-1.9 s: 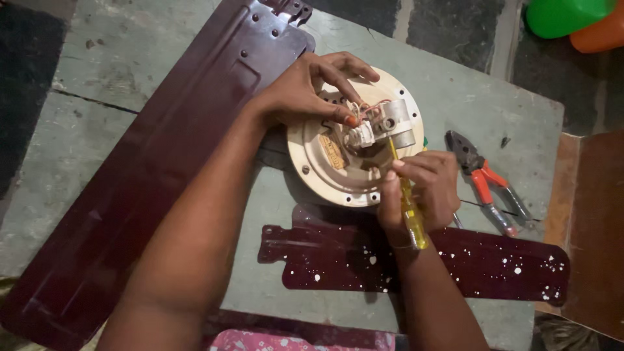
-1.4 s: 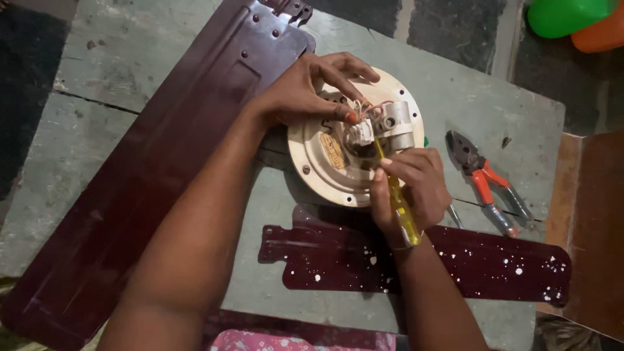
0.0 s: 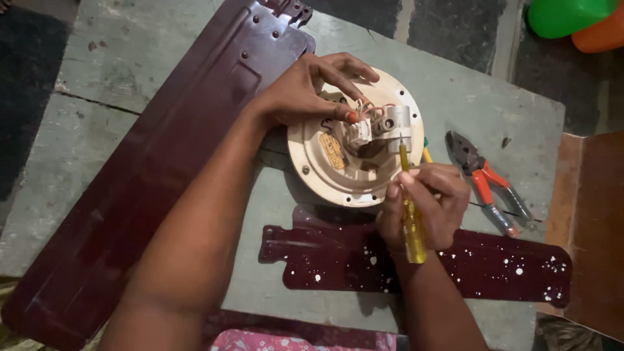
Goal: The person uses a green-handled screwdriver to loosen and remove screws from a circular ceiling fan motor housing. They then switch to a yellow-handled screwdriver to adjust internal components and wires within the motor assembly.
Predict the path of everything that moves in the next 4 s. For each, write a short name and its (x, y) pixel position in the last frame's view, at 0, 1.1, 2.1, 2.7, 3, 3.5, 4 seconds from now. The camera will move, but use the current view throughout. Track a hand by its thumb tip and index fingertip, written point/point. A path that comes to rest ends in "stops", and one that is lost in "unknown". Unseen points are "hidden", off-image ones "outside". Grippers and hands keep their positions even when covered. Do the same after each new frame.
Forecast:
yellow-handled screwdriver: (410, 207) (400, 197) (434, 189) (423, 192) (421, 199) (410, 196) (408, 193)
left hand: (353, 125)/(364, 102) (351, 124)/(364, 102) (353, 124)/(369, 92) (357, 125)/(366, 105) (353, 124)/(359, 109) (355, 109)/(358, 108) (332, 145)/(360, 107)
right hand: (395, 181)/(402, 174) (382, 166)/(392, 170) (423, 175)/(432, 167) (405, 175)/(412, 164) (408, 185)/(414, 170) (385, 194)/(399, 168) (381, 188)/(397, 167)

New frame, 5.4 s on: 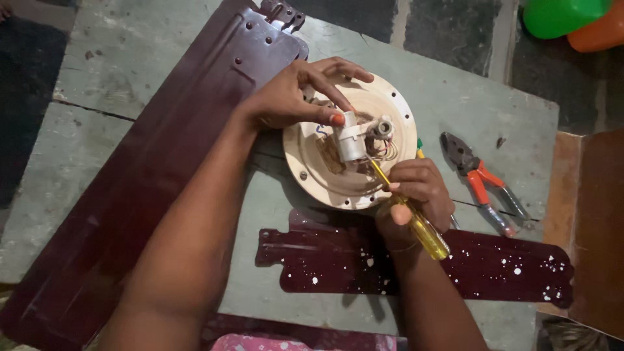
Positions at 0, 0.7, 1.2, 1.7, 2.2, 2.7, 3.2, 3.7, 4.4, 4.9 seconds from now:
yellow-handled screwdriver: (409, 209) (400, 198) (401, 201) (446, 210) (460, 170) (430, 154) (447, 159) (437, 169) (426, 175) (428, 175)
left hand: (340, 128)/(352, 110) (341, 132)/(352, 112) (342, 130)/(353, 112) (341, 127)/(353, 110) (340, 122)/(355, 109) (346, 104)/(359, 100) (343, 111)/(357, 102) (343, 118)/(354, 105) stops
right hand: (391, 204)/(396, 184) (370, 187)/(391, 175) (374, 194)/(391, 176) (468, 210)/(439, 190) (480, 148)/(450, 156) (419, 139)/(423, 130) (446, 139)/(436, 151) (423, 147)/(420, 154) (406, 149)/(397, 161) (406, 151)/(400, 165)

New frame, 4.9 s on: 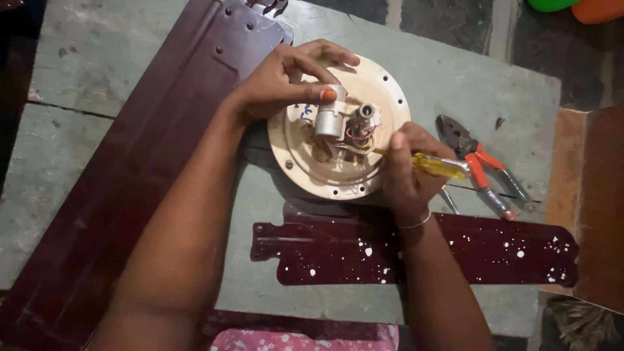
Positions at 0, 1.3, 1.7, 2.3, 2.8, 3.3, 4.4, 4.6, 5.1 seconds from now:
right hand: (397, 136)/(391, 151) (410, 133)/(405, 142) (414, 135)/(406, 147) (416, 139)/(411, 144) (403, 138)/(395, 149) (409, 137)/(400, 152) (407, 139)/(404, 149) (408, 138)/(402, 146) (414, 136)/(406, 145)

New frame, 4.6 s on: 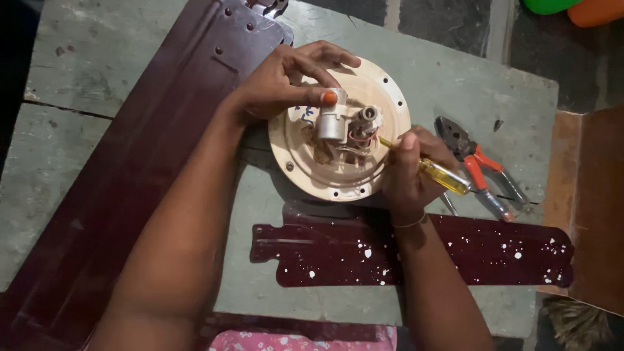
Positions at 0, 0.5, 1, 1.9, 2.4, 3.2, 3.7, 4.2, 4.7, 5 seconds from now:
yellow-handled screwdriver: (423, 165) (427, 165) (428, 160) (426, 161) (415, 150) (417, 164) (412, 172) (413, 170) (433, 157) (423, 187)
left hand: (331, 106)/(342, 93) (332, 107)/(340, 95) (334, 104)/(342, 94) (331, 109)/(345, 89) (333, 99)/(344, 83) (323, 112)/(338, 88) (326, 108)/(339, 87) (324, 106)/(340, 86) (318, 122)/(344, 83) (323, 125)/(340, 88)
right hand: (409, 140)/(403, 148) (415, 138)/(406, 147) (416, 136)/(409, 145) (415, 133)/(409, 140) (403, 134)/(404, 125) (417, 132)/(398, 150) (413, 138)/(395, 158) (412, 139)/(394, 159) (419, 132)/(428, 129) (406, 163)/(410, 154)

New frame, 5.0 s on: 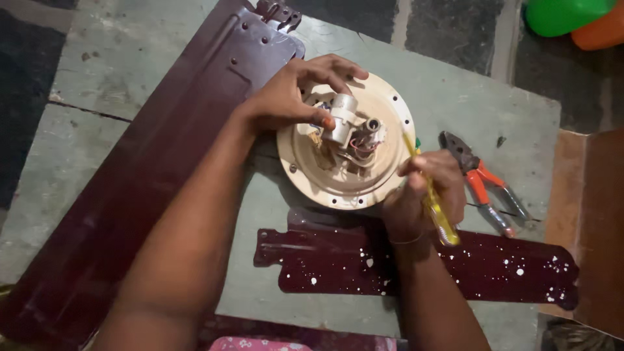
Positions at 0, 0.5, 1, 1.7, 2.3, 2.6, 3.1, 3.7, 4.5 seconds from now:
yellow-handled screwdriver: (430, 195) (402, 206) (387, 195) (405, 211) (383, 192) (387, 209) (386, 209) (389, 213) (400, 196)
left hand: (333, 133)/(351, 99) (334, 138)/(344, 114) (334, 138)/(342, 115) (334, 138)/(342, 115) (328, 146)/(345, 117) (325, 148)/(343, 120) (326, 147)/(340, 121) (334, 134)/(331, 124) (357, 136)/(352, 107)
right hand: (414, 172)/(417, 163) (380, 179)/(392, 180) (363, 172)/(376, 173) (391, 180)/(389, 187) (361, 170)/(376, 165) (362, 186)/(375, 179) (363, 185)/(373, 181) (370, 189)/(380, 183) (388, 181)/(384, 159)

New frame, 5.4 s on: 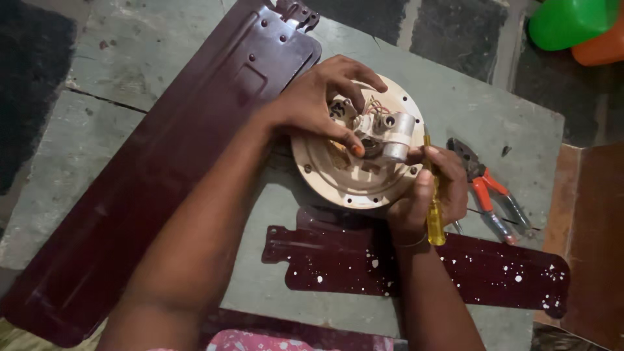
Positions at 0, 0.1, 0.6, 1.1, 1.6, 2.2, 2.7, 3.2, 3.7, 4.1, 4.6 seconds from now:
yellow-handled screwdriver: (432, 190) (432, 189) (426, 188) (435, 203) (427, 206) (432, 204) (427, 206) (426, 205) (419, 200) (418, 192) (407, 195)
left hand: (357, 151)/(353, 118) (358, 148)/(360, 96) (350, 147)/(376, 101) (350, 145)/(378, 101) (349, 147)/(378, 100) (348, 145)/(375, 101) (347, 145)/(375, 101) (348, 145)/(376, 105) (346, 143)/(360, 118) stops
right hand: (426, 174)/(433, 150) (426, 171)/(439, 150) (418, 167)/(428, 155) (423, 175)/(431, 172) (417, 176)/(426, 173) (421, 176)/(430, 171) (418, 175)/(426, 172) (417, 174)/(425, 173) (411, 170)/(418, 165) (412, 162)/(418, 157) (401, 167)/(404, 164)

